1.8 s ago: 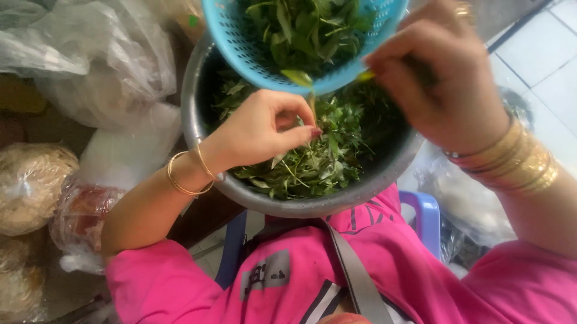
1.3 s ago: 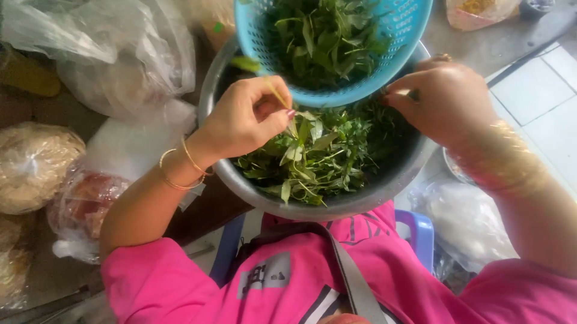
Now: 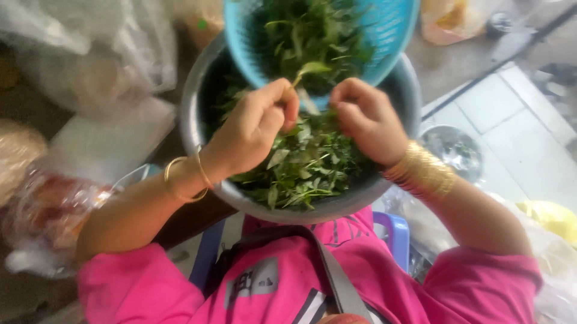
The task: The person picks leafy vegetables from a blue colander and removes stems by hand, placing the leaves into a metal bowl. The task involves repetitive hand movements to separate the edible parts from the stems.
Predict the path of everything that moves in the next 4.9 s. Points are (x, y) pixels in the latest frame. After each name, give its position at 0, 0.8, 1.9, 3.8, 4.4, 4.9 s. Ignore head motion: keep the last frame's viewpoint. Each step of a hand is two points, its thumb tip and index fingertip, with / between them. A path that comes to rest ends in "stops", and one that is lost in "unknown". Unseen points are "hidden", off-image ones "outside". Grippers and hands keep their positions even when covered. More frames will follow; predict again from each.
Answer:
leafy herb sprig: (299, 79) (299, 131) (292, 113) hidden hidden hidden
leafy herb sprig: hidden hidden hidden (324, 160) (310, 133) (316, 128)
left hand: (281, 110)/(289, 120) (302, 142)/(299, 154) (277, 139)/(269, 144) (307, 164)/(300, 168) (313, 147)/(300, 155) (315, 146)/(305, 150)
right hand: (339, 106)/(334, 107) (427, 51)/(423, 53) (353, 146)/(349, 124) (367, 58)/(362, 69) (323, 148)/(320, 148) (330, 139)/(331, 131)

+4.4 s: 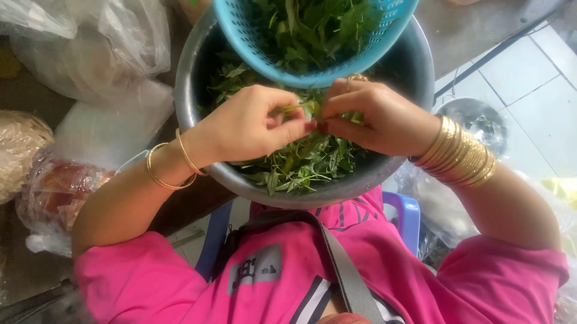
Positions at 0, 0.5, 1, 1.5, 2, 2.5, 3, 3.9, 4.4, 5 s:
leafy herb sprig: (307, 112) (315, 106) (309, 88) (338, 53) (393, 59) hidden hidden hidden hidden hidden
leafy herb sprig: hidden hidden hidden hidden hidden hidden hidden (280, 73) (299, 90) (290, 80)
handful of green leaves: hidden hidden hidden hidden (429, 87) (430, 81) (380, 113) (400, 104) (393, 107) (383, 112)
left hand: (310, 127)/(297, 136) (314, 125)/(304, 130) (301, 113)/(295, 119) (345, 97)/(345, 94) (388, 84)/(378, 84) (385, 112)/(386, 107) (278, 162)/(278, 168) (276, 90)/(270, 90) (294, 104)/(291, 107) (288, 96)/(291, 96)
right hand: (321, 128)/(319, 128) (329, 118)/(331, 109) (349, 123)/(323, 115) (337, 114)/(335, 102) (454, 71)/(453, 88) (473, 51)/(460, 63) (380, 89)/(376, 85) (373, 111)/(365, 108) (369, 135)/(373, 140) (370, 108)/(362, 101)

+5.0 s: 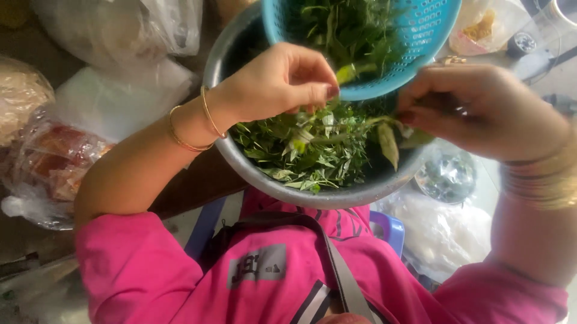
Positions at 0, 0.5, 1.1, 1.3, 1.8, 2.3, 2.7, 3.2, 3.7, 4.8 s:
leafy herb sprig: (361, 129) (347, 124) (347, 124) (349, 132) (352, 88) (326, 58) (345, 75) (351, 75) (417, 91) hidden
handful of green leaves: (417, 124) (396, 111) (375, 133) (369, 139) (369, 147) (369, 154) (400, 145) (440, 134) (480, 123) (407, 119)
left hand: (334, 95)/(336, 95) (324, 129)/(331, 136) (340, 136)/(339, 139) (345, 134)/(349, 134) (345, 104)/(351, 103) (331, 59)/(334, 65) (351, 78)/(353, 83) (358, 95)/(369, 94) (400, 105)/(405, 103) (368, 101)/(354, 97)
right hand: (406, 119)/(399, 112) (371, 109)/(373, 105) (353, 132)/(346, 122) (358, 134)/(357, 120) (364, 115)/(349, 101) (373, 125)/(368, 135) (354, 114)/(343, 108) (360, 116)/(354, 112) (518, 80)/(496, 96) (376, 114)/(375, 99)

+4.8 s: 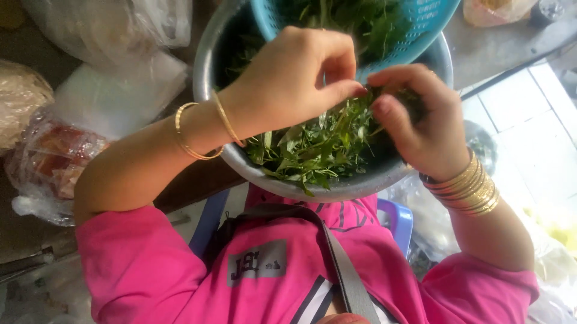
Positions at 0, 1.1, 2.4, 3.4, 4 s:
leafy herb sprig: (362, 92) (317, 64) (391, 83) (351, 104) (313, 85)
handful of green leaves: (408, 106) (422, 115) (406, 116) (373, 129) hidden
left hand: (363, 88)/(346, 86) (301, 115)/(312, 91) (387, 87)/(374, 82) (349, 125)/(343, 129) (294, 106)/(307, 109)
right hand: (373, 103)/(372, 86) (427, 78)/(427, 90) (414, 92)/(409, 80) (347, 132)/(358, 127) (352, 148)/(366, 146)

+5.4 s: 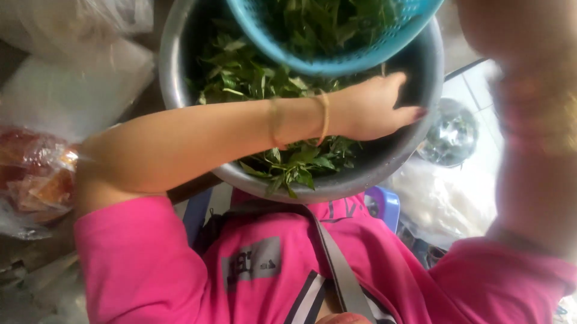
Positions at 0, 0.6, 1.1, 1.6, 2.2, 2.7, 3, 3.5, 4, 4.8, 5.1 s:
leafy herb sprig: hidden hidden hidden (315, 120) (312, 107) (338, 54) (356, 60) (282, 88) (241, 36) (272, 84) (311, 125)
handful of green leaves: hidden hidden hidden hidden hidden (361, 112) (369, 120) (355, 135) (291, 118) (367, 122) (355, 129)
left hand: (419, 116)/(396, 95) (247, 92)/(252, 93) (301, 108)/(301, 112) (301, 133)/(298, 128) (302, 130)/(298, 133) (333, 89)/(325, 86) (354, 79)/(336, 83) (280, 77)/(274, 80) (237, 65)/(255, 81) (291, 97)/(284, 94) (312, 122)/(317, 119)
right hand: (476, 50)/(459, 44) (339, 129)/(340, 116) (369, 103)/(358, 101) (320, 134)/(322, 116) (352, 125)/(358, 126) (328, 106)/(326, 95) (361, 109)/(352, 118) (372, 93)/(357, 113) (304, 121)/(297, 114) (336, 128)/(342, 117) (338, 135)/(332, 128)

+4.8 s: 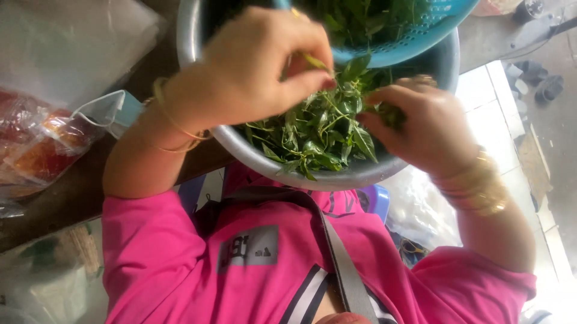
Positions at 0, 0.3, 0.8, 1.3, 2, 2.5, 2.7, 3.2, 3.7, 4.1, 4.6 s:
leafy herb sprig: (316, 63) (338, 111) (354, 106) (300, 42) (347, 105) (300, 23) (295, 18) (322, 41) (283, 61) (261, 72) (360, 59)
handful of green leaves: (389, 113) (381, 119) (405, 103) (361, 122) (408, 107) (382, 109) hidden hidden hidden (387, 85) (429, 100)
left hand: (333, 79)/(326, 75) (341, 108)/(345, 106) (363, 119)/(364, 108) (300, 50)/(315, 61) (341, 111)/(349, 105) (296, 32)/(317, 30) (300, 32)/(309, 40) (316, 50)/(336, 63) (279, 109)/(294, 100) (284, 77)/(277, 74) (381, 78)/(391, 72)
right hand: (358, 117)/(364, 106) (363, 124)/(358, 115) (396, 105)/(386, 95) (350, 117)/(345, 110) (366, 105)/(372, 101) (360, 111)/(359, 109) (332, 148)/(322, 135) (351, 135)/(338, 129) (330, 126)/(327, 126) (372, 99)/(374, 91) (390, 93)/(391, 76)

